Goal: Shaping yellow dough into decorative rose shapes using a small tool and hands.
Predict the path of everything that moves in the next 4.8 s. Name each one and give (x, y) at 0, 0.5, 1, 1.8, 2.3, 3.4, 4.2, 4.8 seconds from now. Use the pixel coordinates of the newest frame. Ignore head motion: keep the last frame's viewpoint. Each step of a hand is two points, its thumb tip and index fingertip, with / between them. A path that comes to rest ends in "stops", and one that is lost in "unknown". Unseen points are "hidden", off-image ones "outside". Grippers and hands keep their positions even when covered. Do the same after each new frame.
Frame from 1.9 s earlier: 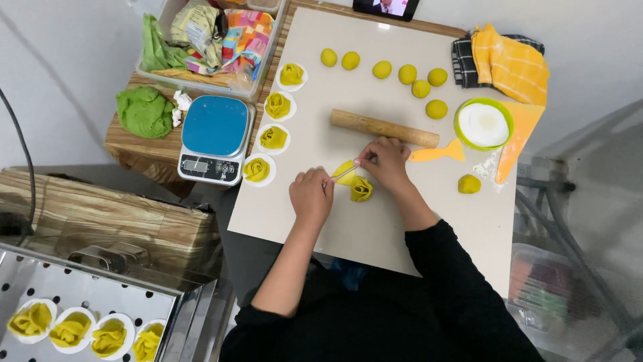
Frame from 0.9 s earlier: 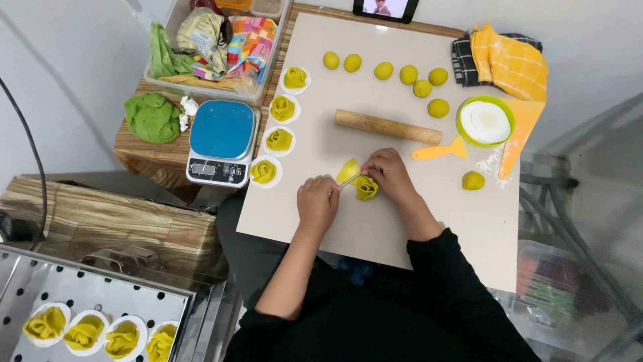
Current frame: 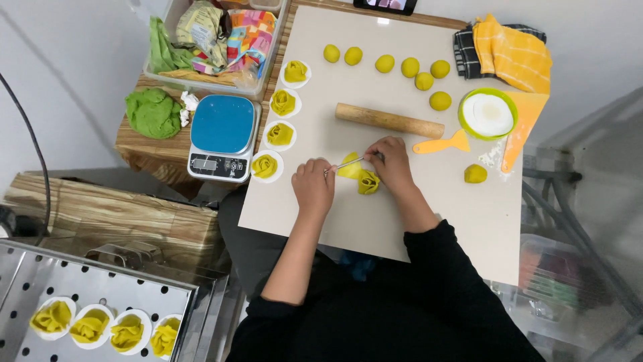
left hand: (334, 167)/(328, 172) (326, 171)/(327, 173) (328, 174)/(330, 179) (329, 149)/(324, 156) (329, 156)/(332, 142) (352, 178)/(338, 156) (359, 162)/(333, 136) (365, 194)/(339, 163)
right hand: (366, 154)/(368, 155) (368, 153)/(368, 155) (371, 160)/(370, 161) (371, 148)/(374, 151) (371, 154)/(378, 145) (377, 170)/(370, 155) (373, 155)/(369, 140) (380, 171)/(371, 158)

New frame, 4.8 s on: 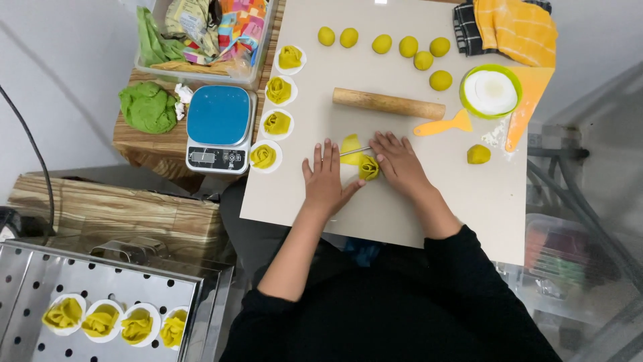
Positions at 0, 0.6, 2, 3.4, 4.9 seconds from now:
wooden rolling pin: (389, 104) (389, 104) (389, 102) (389, 83) (389, 83)
left hand: (365, 179)/(337, 148) (365, 163)/(333, 135) (338, 181)/(335, 188) (332, 172)/(327, 181) (332, 169)/(326, 178)
right hand: (379, 155)/(370, 142) (375, 145)/(368, 132) (367, 142)/(371, 140) (353, 140)/(357, 136) (352, 137)/(358, 132)

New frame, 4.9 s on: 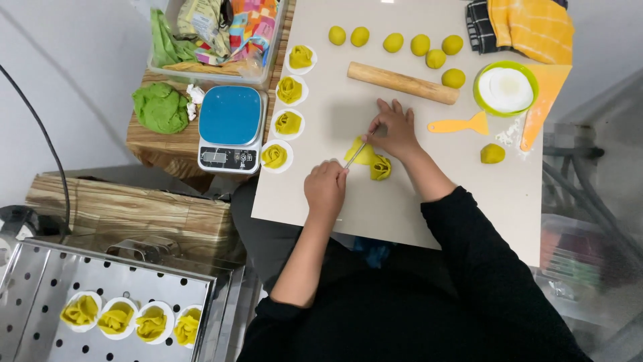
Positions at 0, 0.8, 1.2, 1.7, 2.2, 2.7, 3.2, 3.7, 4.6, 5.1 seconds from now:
thin metal rod: (358, 153) (359, 149) (358, 148) (356, 148) (355, 143) (353, 139) (352, 135) (348, 126) stops
left hand: (345, 170)/(339, 178) (344, 162)/(338, 169) (345, 159)/(338, 167) (344, 157)/(336, 164) (344, 151)/(335, 160) (352, 154)/(335, 141) (348, 156)/(340, 145) (352, 157)/(349, 148) (351, 150)/(351, 151) (362, 149)/(362, 147)
right hand: (365, 138)/(371, 132) (365, 136)/(374, 131) (365, 134)/(374, 132) (364, 138)/(371, 134) (361, 133)/(372, 131) (367, 125)/(376, 126) (369, 125)/(376, 124) (362, 135)/(361, 132) stops

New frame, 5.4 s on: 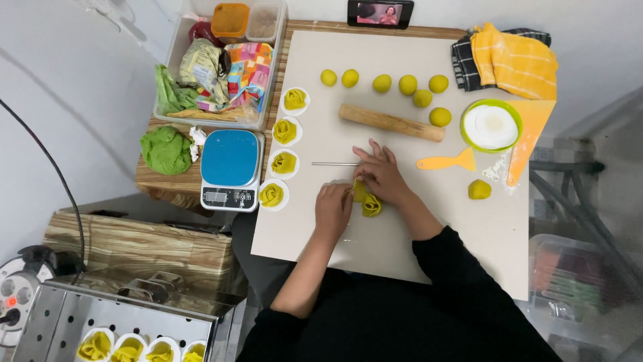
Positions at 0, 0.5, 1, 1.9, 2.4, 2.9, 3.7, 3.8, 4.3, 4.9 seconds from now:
left hand: (353, 192)/(352, 188) (353, 193)/(352, 189) (352, 194)/(353, 191) (358, 210)/(356, 200) (361, 214)/(357, 203) (366, 215)/(358, 201) (368, 215)/(358, 195) (368, 217)/(358, 194) (373, 215)/(362, 187) (370, 215)/(361, 194)
right hand: (357, 177)/(353, 177) (361, 174)/(361, 179) (355, 184)/(356, 177) (360, 191)/(361, 186) (357, 191)/(359, 187) (361, 193)/(360, 187) (364, 189)/(365, 187) (362, 190)/(364, 186) (362, 190)/(366, 186) (370, 199)/(361, 192)

